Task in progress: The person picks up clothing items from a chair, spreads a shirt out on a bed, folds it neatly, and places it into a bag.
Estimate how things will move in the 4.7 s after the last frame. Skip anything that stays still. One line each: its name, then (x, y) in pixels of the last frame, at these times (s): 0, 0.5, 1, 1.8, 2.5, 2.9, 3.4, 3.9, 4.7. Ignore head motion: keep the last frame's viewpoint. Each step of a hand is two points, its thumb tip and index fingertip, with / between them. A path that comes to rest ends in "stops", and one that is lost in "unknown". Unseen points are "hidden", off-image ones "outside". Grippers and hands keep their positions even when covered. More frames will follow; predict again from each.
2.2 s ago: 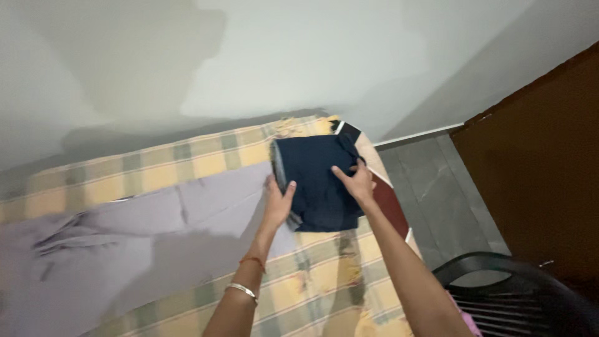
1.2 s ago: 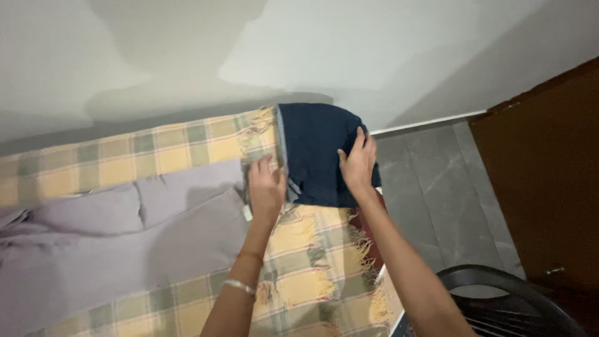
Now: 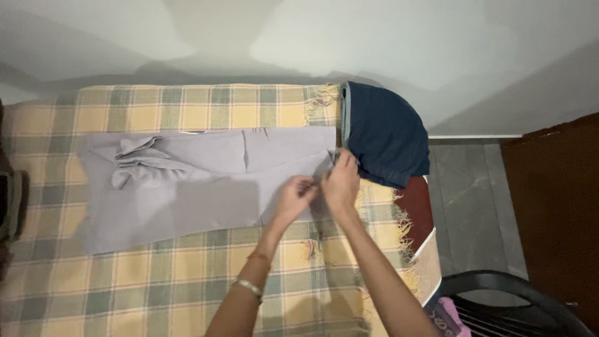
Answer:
lavender T-shirt with pink print: (211, 185) (252, 180) (265, 175) (254, 180) (253, 178) (259, 178) (257, 176) (257, 177) (251, 182)
left hand: (314, 191)/(311, 181) (204, 212)/(198, 183) (150, 178)/(141, 170) (165, 195)/(161, 187) (154, 207)/(147, 201) (156, 213)/(148, 206) (149, 230)/(151, 222) (167, 201)/(165, 193) (221, 203)/(214, 168)
right hand: (328, 172)/(340, 152) (248, 201)/(252, 174) (159, 155)/(168, 142) (256, 162)/(271, 159) (266, 185)/(253, 179) (255, 184)/(271, 180) (263, 180)/(270, 169) (225, 151)/(231, 135) (201, 190)/(203, 164)

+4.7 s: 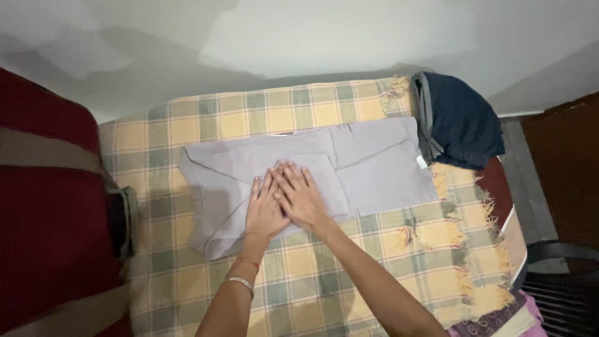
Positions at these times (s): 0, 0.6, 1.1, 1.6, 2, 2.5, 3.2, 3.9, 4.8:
lavender T-shirt with pink print: (309, 182) (304, 182) (314, 180) (312, 182) (324, 177) (360, 171) (364, 169) (361, 164) (326, 180)
left hand: (295, 205)/(285, 172) (305, 189)/(305, 166) (219, 203)/(191, 182) (230, 207)/(216, 201) (252, 192)/(260, 184) (327, 169)/(322, 153) (361, 183)/(349, 154) (317, 155)/(314, 149) (252, 192)/(277, 196)
right hand: (276, 194)/(276, 169) (308, 171)/(304, 152) (263, 204)/(272, 170) (245, 197)/(246, 174) (255, 173)/(254, 154) (351, 162)/(333, 151) (418, 151)/(402, 145) (331, 209)/(304, 226) (374, 166)/(368, 164)

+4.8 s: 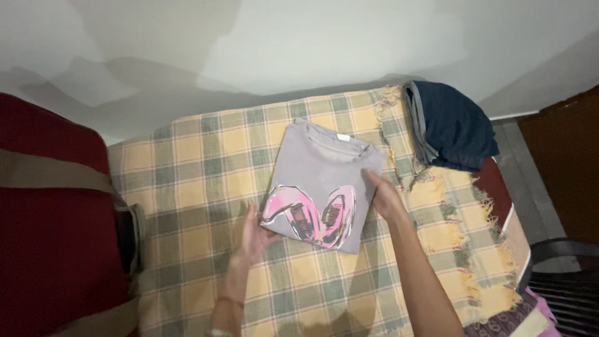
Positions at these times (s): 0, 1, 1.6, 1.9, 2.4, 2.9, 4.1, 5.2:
lavender T-shirt with pink print: (321, 187) (304, 173) (302, 177) (302, 174) (302, 171) (304, 171) (300, 168) (255, 229)
left hand: (250, 203)/(275, 206) (278, 200)/(267, 202) (250, 144)/(243, 138) (250, 143)/(235, 129) (268, 158)/(249, 137) (299, 198)/(278, 176) (289, 207)/(271, 188) (231, 245)/(204, 194)
right hand: (367, 172)/(361, 170) (330, 179)/(351, 177) (335, 132)/(340, 122) (336, 130)/(349, 110) (322, 157)/(328, 132) (319, 191)/(321, 166) (329, 180)/(342, 161) (291, 245)/(282, 196)

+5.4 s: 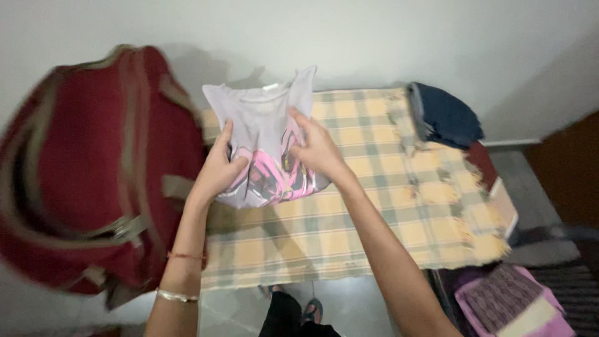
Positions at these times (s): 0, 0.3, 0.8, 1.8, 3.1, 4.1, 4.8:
lavender T-shirt with pink print: (265, 145) (186, 132) (107, 109) (94, 99) (146, 131) (153, 125) (116, 147)
left hand: (243, 160)/(227, 123) (161, 141)/(143, 98) (101, 121)/(81, 85) (185, 130)/(207, 134) (152, 133)/(118, 114) (174, 142)/(156, 132) (213, 146)/(215, 131)
right hand: (294, 149)/(292, 109) (228, 129)/(225, 86) (146, 101)/(139, 66) (129, 108)/(107, 68) (179, 148)/(193, 120) (166, 160)/(174, 139) (229, 153)/(220, 128)

